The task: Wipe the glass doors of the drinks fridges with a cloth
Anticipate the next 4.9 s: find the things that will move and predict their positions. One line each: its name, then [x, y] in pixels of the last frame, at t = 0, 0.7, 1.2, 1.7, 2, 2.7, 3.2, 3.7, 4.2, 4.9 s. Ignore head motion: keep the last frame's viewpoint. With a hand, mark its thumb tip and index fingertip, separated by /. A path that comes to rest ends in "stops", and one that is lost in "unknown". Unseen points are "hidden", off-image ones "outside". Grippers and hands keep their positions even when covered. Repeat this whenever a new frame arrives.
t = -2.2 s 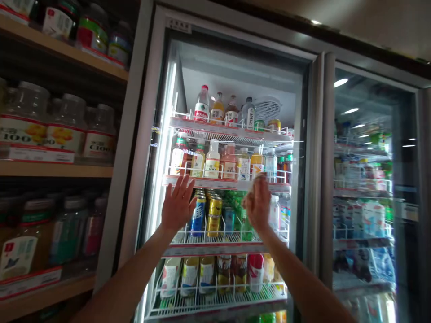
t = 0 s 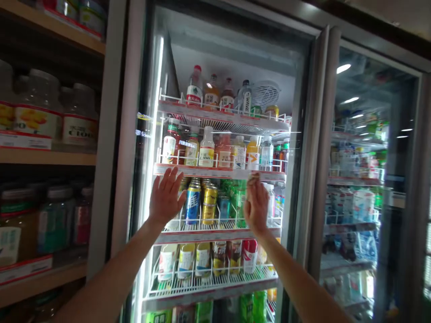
small beige cleaning cloth: [253, 181] [299, 190] [280, 200] [270, 195] [267, 200] [239, 210] [223, 203] [252, 186] [290, 180] [244, 179]
left hand: [186, 191]/[184, 173] [185, 191]/[184, 173] [195, 217]/[195, 201] unknown
right hand: [252, 200]/[254, 185] [282, 200]/[289, 186] [264, 214]/[269, 200] [255, 213]/[261, 199] [258, 219]/[264, 205] [244, 227]/[243, 213] [233, 220]/[230, 206] [247, 206]/[247, 191] [272, 193]/[278, 179] [248, 197]/[246, 182]

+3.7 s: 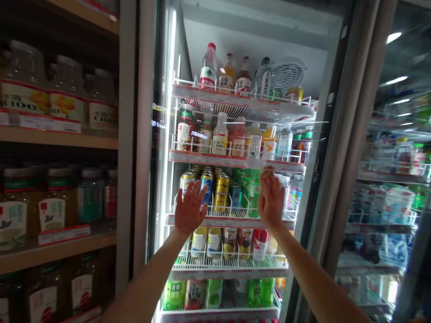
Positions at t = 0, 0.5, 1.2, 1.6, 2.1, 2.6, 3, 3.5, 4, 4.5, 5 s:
small beige cleaning cloth: [267, 175] [311, 170] [258, 167] [275, 158] [310, 144] [315, 125] [326, 116] [298, 104] [247, 89] [165, 95] [162, 161]
left hand: [206, 202]/[206, 186] [206, 201]/[206, 186] [206, 201]/[206, 186] [206, 201]/[206, 186] [200, 155]/[193, 136] [196, 153]/[189, 134] [196, 154]/[190, 135] [195, 155]/[189, 136] [184, 159]/[181, 143] [145, 177]/[142, 159] [126, 176]/[121, 160]
right hand: [259, 195]/[261, 179] [288, 184]/[297, 169] [262, 185]/[260, 170] [277, 176]/[282, 160] [295, 162]/[304, 145] [293, 142]/[304, 123] [300, 130]/[311, 110] [275, 125]/[283, 103] [237, 119]/[236, 95] [179, 126]/[163, 109] [183, 181]/[161, 171]

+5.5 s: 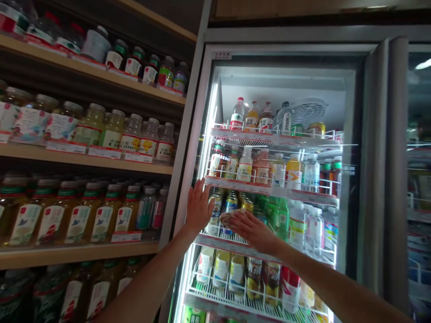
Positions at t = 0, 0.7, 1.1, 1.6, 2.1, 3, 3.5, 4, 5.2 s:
small beige cleaning cloth: [228, 219] [271, 199] [279, 200] [282, 233] [332, 209] [333, 193] [291, 192] [262, 210] [252, 210]
left hand: [211, 198]/[209, 185] [233, 207]/[231, 192] stops
right hand: [243, 223]/[230, 216] [276, 222]/[267, 208] [282, 224]/[274, 209] [290, 239]/[280, 223] [326, 229]/[326, 212] [324, 217]/[325, 201] [287, 220]/[283, 204] [269, 228]/[263, 212] [264, 220]/[255, 205]

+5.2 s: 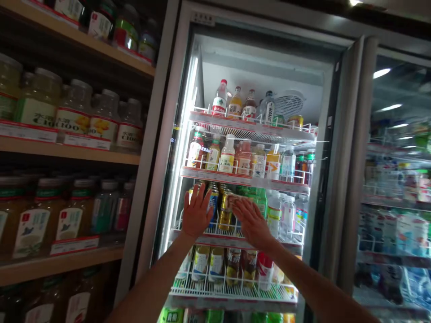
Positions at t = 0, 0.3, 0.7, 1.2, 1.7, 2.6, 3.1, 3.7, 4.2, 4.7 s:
small beige cleaning cloth: [233, 202] [242, 191] [255, 175] [264, 187] [304, 182] [259, 166] [255, 169] [306, 157] [305, 155] [258, 147]
left hand: [212, 205]/[211, 188] [212, 205]/[211, 188] [211, 204]/[211, 188] [211, 204]/[211, 188] [211, 205]/[211, 189] [211, 205]/[211, 189] [210, 204]/[210, 189] [210, 204]/[211, 189] [201, 178]/[197, 163] [199, 169]/[194, 153]
right hand: [245, 211]/[237, 197] [249, 206]/[244, 191] [253, 196]/[259, 177] [268, 203]/[271, 188] [283, 196]/[295, 183] [257, 189]/[259, 173] [264, 182]/[262, 167] [286, 174]/[292, 158] [289, 169]/[296, 153] [257, 168]/[259, 150]

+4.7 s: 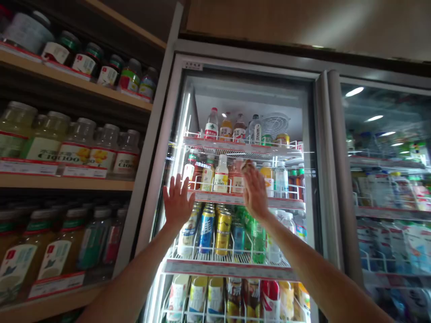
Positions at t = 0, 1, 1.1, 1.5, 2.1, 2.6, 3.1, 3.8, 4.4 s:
small beige cleaning cloth: [248, 169] [221, 191] [221, 189] [203, 173] [188, 187] [208, 212] [213, 227] [189, 202] [215, 218]
left hand: [194, 193]/[188, 177] [219, 196]/[219, 180] [226, 194]/[221, 177] [206, 183]/[204, 169] [204, 205]/[204, 189] [209, 229]/[215, 215] [205, 241]/[213, 228] [204, 220]/[205, 206] [211, 233]/[215, 220]
right hand: [249, 188]/[249, 172] [227, 208]/[225, 187] [245, 198]/[246, 180] [261, 194]/[262, 179] [268, 198]/[268, 183] [270, 202]/[271, 187] [274, 208]/[277, 193] [272, 222]/[275, 205] [273, 226]/[276, 210]

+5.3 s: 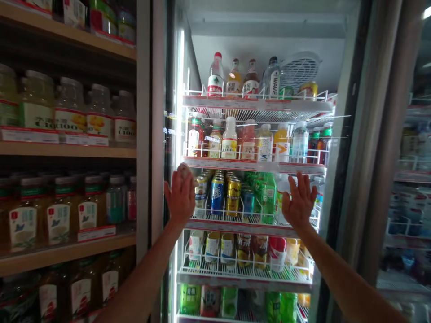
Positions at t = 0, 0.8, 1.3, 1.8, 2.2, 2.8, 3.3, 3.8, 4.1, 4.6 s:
small beige cleaning cloth: [184, 173] [215, 173] [209, 159] [212, 156] [209, 145] [232, 150] [213, 135] [232, 156] [217, 156] [208, 179]
left hand: [196, 189]/[194, 175] [219, 190]/[224, 176] [225, 181]/[227, 167] [220, 172]/[222, 158] [218, 163]/[219, 148] [229, 166]/[236, 152] [228, 158]/[231, 142] [237, 177]/[243, 164] [228, 180]/[232, 166] [211, 195]/[216, 181]

